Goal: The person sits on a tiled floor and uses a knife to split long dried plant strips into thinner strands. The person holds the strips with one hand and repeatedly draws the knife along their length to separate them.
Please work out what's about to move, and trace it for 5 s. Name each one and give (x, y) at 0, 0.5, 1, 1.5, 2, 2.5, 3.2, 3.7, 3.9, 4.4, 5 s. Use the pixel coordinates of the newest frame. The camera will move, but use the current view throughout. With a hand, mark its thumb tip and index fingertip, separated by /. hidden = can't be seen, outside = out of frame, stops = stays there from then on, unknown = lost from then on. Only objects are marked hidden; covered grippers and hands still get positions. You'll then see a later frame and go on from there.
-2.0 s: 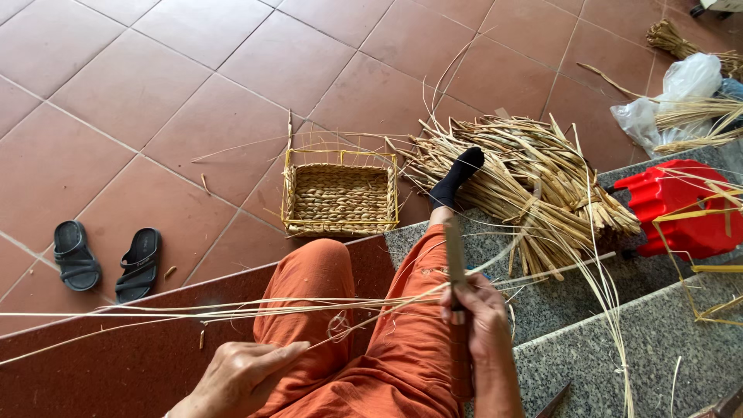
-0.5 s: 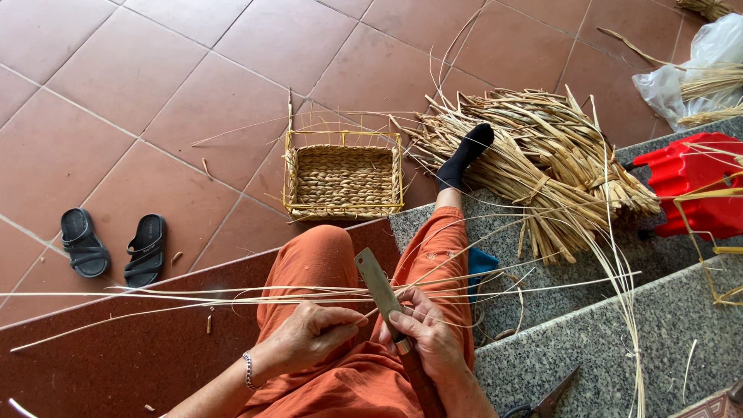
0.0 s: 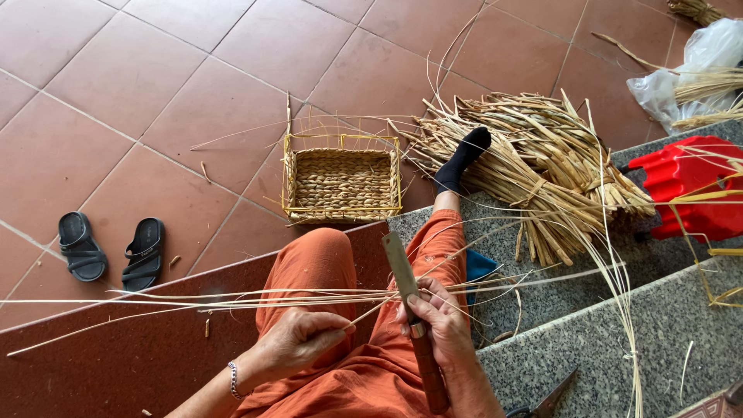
wooden-handled knife: (414, 318) (396, 331) (418, 316) (396, 324) (383, 335) (390, 334) (424, 315) (396, 335) (386, 335) (413, 326) (433, 317)
long pale dried plant strip: (371, 311) (367, 316) (371, 315) (367, 312) (363, 316) (364, 316) (369, 316) (365, 309) (363, 320) stops
left hand: (344, 336)/(352, 330) (344, 339)/(351, 334) (332, 347)/(341, 338) (346, 333)/(348, 327) (349, 328)/(355, 324) (350, 330)/(357, 329) (330, 346)/(340, 338) (353, 324)/(358, 318) (351, 331)/(356, 325) (330, 347)/(339, 346) (303, 358)/(315, 358)
right hand: (414, 296)/(411, 285) (394, 308)/(389, 301) (415, 295)/(412, 294) (392, 302)/(387, 298) (378, 315)/(374, 303) (385, 312)/(381, 306) (420, 291)/(420, 284) (390, 316)/(385, 300) (383, 318)/(378, 305) (412, 303)/(410, 296) (433, 292)/(432, 287)

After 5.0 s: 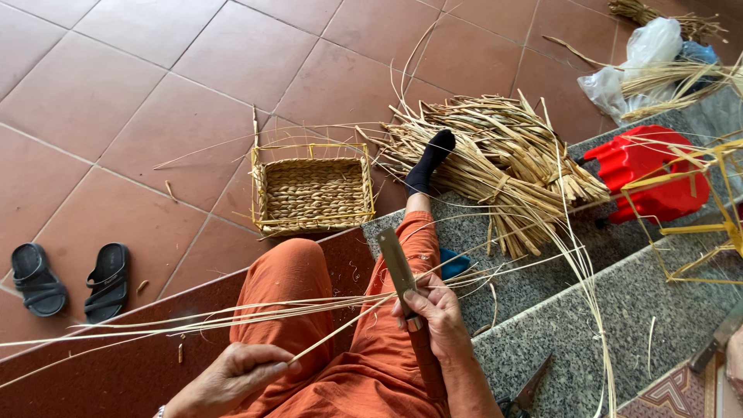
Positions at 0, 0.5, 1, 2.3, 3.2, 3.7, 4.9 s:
wooden-handled knife: (412, 316) (437, 303) (357, 358) (376, 351) (398, 337) (418, 327) (412, 323)
long pale dried plant strip: (342, 329) (350, 312) (355, 319) (353, 333) (358, 332) (354, 332) (346, 327)
left hand: (285, 368)/(297, 367) (314, 339)/(320, 336) (332, 327)/(343, 342) (344, 343)/(349, 348) (335, 353)/(339, 359) (307, 362)/(313, 368) (324, 345)/(323, 343)
right hand: (410, 291)/(409, 286) (438, 280)/(436, 274) (354, 341)/(347, 326) (372, 332)/(371, 321) (394, 317)/(393, 309) (416, 306)/(416, 300) (408, 301)/(408, 296)

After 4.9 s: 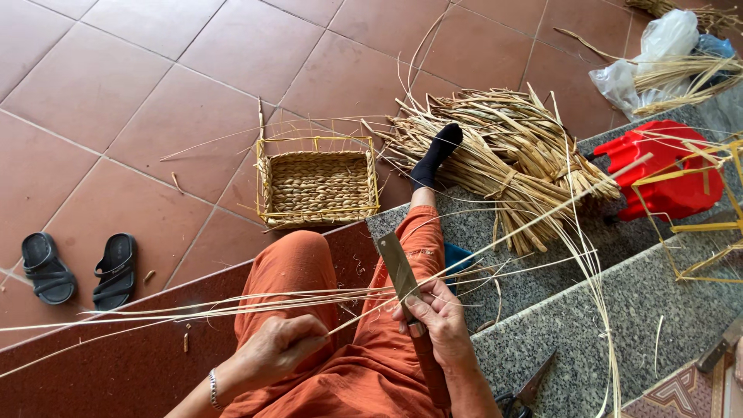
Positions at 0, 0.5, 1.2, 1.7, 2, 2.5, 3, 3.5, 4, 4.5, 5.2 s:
wooden-handled knife: (413, 319) (441, 305) (452, 295) (415, 312) (436, 304) (468, 300) (544, 289) (424, 324) (490, 292) (393, 332) (435, 317)
long pale dried plant strip: (348, 323) (322, 331) (307, 314) (342, 308) (319, 319) (292, 322) (276, 307) (349, 282) (295, 319) (343, 306) (300, 317)
left hand: (326, 341)/(325, 338) (281, 354)/(283, 350) (274, 331)/(277, 321) (335, 314)/(336, 313) (311, 324)/(311, 323) (281, 327)/(281, 328) (264, 314)/(267, 314) (344, 289)/(347, 283) (286, 322)/(293, 328) (336, 314)/(338, 307) (293, 318)/(290, 315)
right hand: (410, 297)/(410, 292) (439, 283)/(441, 280) (451, 274)/(452, 271) (413, 290)/(413, 283) (434, 282)/(433, 277) (466, 279)/(467, 275) (552, 261)/(550, 259) (419, 299)/(414, 266) (498, 271)/(493, 247) (388, 311)/(380, 290) (438, 299)/(427, 266)

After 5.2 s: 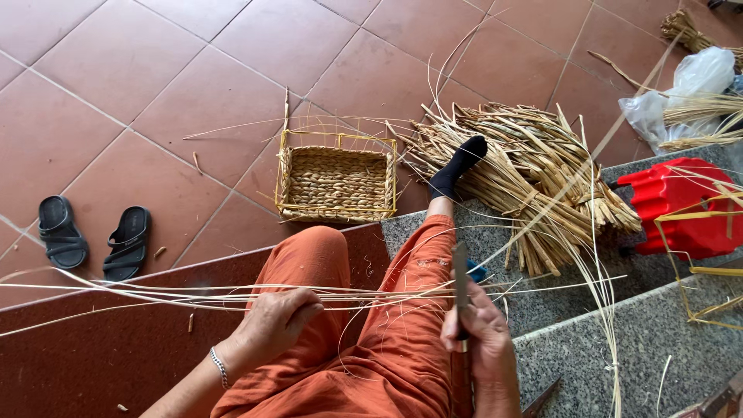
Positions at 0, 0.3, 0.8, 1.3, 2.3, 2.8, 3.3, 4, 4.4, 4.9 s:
wooden-handled knife: (461, 327) (453, 329) (419, 356) (422, 336) (440, 343) (430, 335) (430, 333) (430, 324) (430, 325) (402, 343)
long pale dried plant strip: (325, 309) (335, 313) (348, 302) (348, 310) (327, 301) (317, 303) (309, 302) (295, 299) (320, 310) (357, 307)
left hand: (318, 309)/(315, 306) (327, 315)/(330, 306) (345, 306)/(342, 303) (343, 317)/(339, 312) (321, 310)/(320, 302) (313, 310)/(311, 303) (295, 311)/(306, 295) (277, 308)/(286, 290) (302, 321)/(302, 315) (344, 316)/(343, 311)
right hand: (466, 309)/(456, 275) (457, 311)/(455, 278) (417, 341)/(429, 294) (417, 318)/(420, 287) (447, 316)/(425, 274) (434, 316)/(426, 280) (434, 312)/(418, 278) (435, 299)/(425, 269) (431, 302)/(421, 288) (397, 320)/(389, 304)

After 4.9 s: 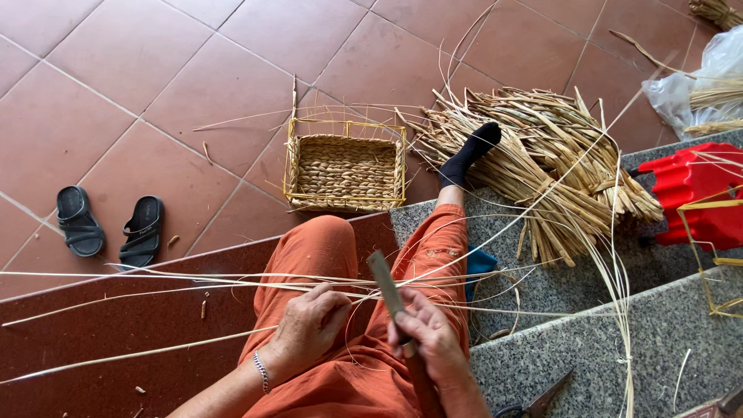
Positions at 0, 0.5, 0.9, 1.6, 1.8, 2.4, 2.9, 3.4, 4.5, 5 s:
wooden-handled knife: (405, 337) (395, 333) (395, 337) (405, 330) (405, 331) (399, 332) (420, 327) (401, 337) (407, 332) (426, 322)
long pale dried plant strip: (360, 301) (364, 311) (364, 314) (365, 313) (363, 317) (370, 313) (373, 316) (361, 319) (372, 316) (363, 314)
left hand: (346, 310)/(345, 305) (352, 318)/(352, 318) (352, 318)/(356, 324) (343, 321)/(348, 329) (337, 325)/(342, 334) (353, 324)/(354, 323) (346, 329)/(349, 335) (335, 328)/(340, 338) (355, 326)/(359, 333) (327, 329)/(331, 339)
right hand: (400, 314)/(392, 297) (392, 309)/(387, 301) (390, 314)/(387, 305) (399, 308)/(396, 301) (403, 308)/(400, 298) (397, 310)/(395, 302) (418, 303)/(418, 299) (397, 315)/(394, 305) (405, 310)/(403, 304) (422, 298)/(423, 293)

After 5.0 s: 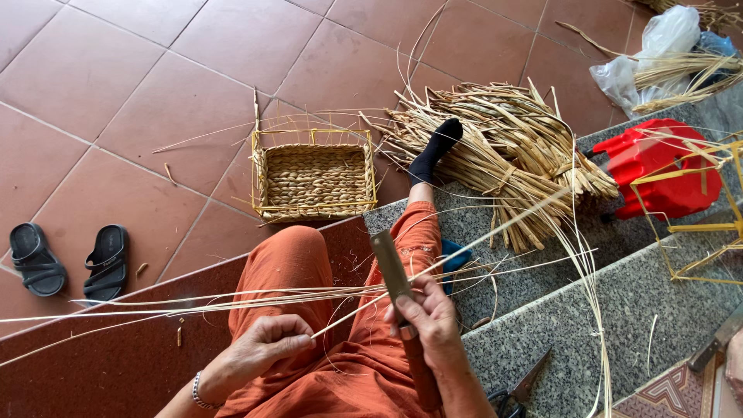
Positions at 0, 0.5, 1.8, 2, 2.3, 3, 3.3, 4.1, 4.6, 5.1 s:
wooden-handled knife: (405, 320) (391, 329) (407, 325) (399, 328) (381, 339) (373, 341) (402, 327) (398, 332) (391, 337) (399, 333)
left hand: (308, 339)/(313, 348) (313, 341)/(318, 349) (323, 338)/(326, 345) (320, 334)/(325, 340) (327, 336)/(332, 341) (325, 336)/(330, 341) (312, 340)/(316, 349) (326, 339)/(331, 346) (316, 339)/(320, 346) (336, 335)/(341, 340)
right hand: (399, 298)/(400, 293) (387, 308)/(383, 300) (403, 301)/(404, 299) (394, 307)/(394, 299) (375, 318)/(372, 311) (372, 320)/(370, 314) (400, 304)/(400, 299) (393, 309)/(394, 305) (384, 312)/(381, 303) (394, 310)/(391, 303)

